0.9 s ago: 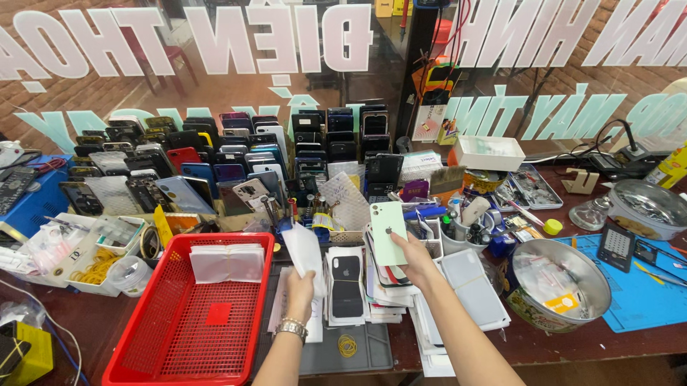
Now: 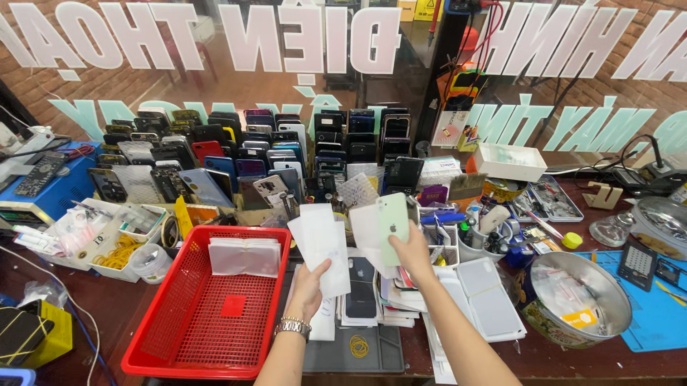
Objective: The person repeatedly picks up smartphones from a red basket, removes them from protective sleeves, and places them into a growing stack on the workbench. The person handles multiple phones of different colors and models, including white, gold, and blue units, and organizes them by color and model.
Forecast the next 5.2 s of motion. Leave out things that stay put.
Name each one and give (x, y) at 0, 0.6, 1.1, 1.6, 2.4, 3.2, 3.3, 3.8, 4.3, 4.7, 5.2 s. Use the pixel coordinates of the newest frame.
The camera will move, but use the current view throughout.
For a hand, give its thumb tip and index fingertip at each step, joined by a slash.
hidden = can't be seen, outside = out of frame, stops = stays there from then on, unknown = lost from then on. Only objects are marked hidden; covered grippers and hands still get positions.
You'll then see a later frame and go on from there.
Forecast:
light green iPhone back glass: (394, 228) (383, 235) (376, 242) (401, 228) (384, 234) (360, 266) (360, 268) (360, 267) (363, 272) (362, 260) (364, 246)
bunch of white paper sleeves: (323, 247) (328, 250) (336, 248) (340, 243) (345, 241) (361, 287) (354, 294) stops
white sleeve with blue handwriting: hidden hidden hidden hidden hidden (311, 291) (311, 291) (311, 291) (317, 278) (323, 255) (322, 249)
left hand: (329, 262)/(328, 251) (335, 263)/(337, 253) (332, 255)/(335, 247) (323, 254)/(324, 247) (324, 248)/(335, 247) (354, 289)/(337, 273) (345, 289)/(324, 268) (322, 302)/(297, 286) (312, 276)/(304, 269) (314, 253)/(317, 246) (311, 244)/(316, 239)
right hand: (391, 238)/(395, 226) (381, 240)/(375, 233) (374, 248)/(371, 240) (398, 233)/(398, 222) (381, 240)/(382, 225) (359, 271)/(357, 258) (359, 274)/(357, 261) (361, 271)/(357, 261) (364, 274)/(360, 266) (364, 262)/(361, 254) (368, 247)/(361, 240)

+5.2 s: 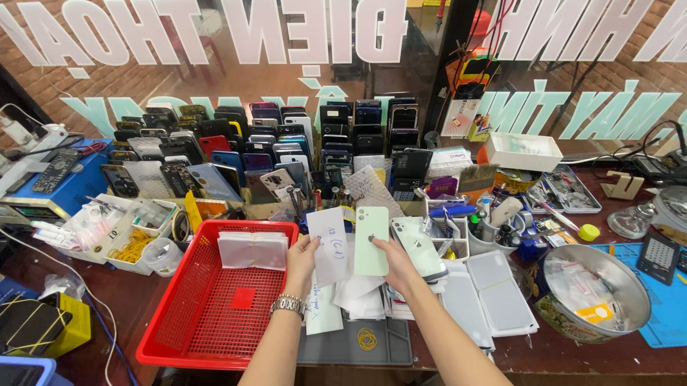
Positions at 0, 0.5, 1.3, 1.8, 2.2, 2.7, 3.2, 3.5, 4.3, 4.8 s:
light green iPhone back glass: (371, 240) (363, 244) (375, 226) (366, 239) (366, 236) (383, 227) (364, 226) (346, 229) hidden hidden
bunch of white paper sleeves: (360, 294) (360, 294) (360, 294) (360, 294) (360, 294) (360, 294) (360, 294) (360, 294) (360, 294) (346, 271)
white sleeve with blue handwriting: (328, 244) (330, 247) (333, 239) (322, 240) (318, 233) (304, 241) (311, 238) (318, 235) (338, 274) (316, 293)
left hand: (318, 239)/(323, 234) (323, 230)/(329, 233) (321, 230)/(329, 224) (314, 229)/(320, 220) (332, 236)/(332, 229) (315, 233)/(312, 231) (328, 232)/(321, 225) (336, 231)/(329, 223) (333, 252)/(329, 244) (301, 258)/(300, 239)
right hand: (375, 241)/(368, 235) (367, 245)/(360, 237) (383, 227)/(381, 216) (372, 240)/(369, 225) (374, 236)/(373, 222) (384, 231)/(392, 218) (378, 232)/(382, 225) (363, 236)/(373, 222) (362, 245)/(365, 235) (344, 303)/(344, 274)

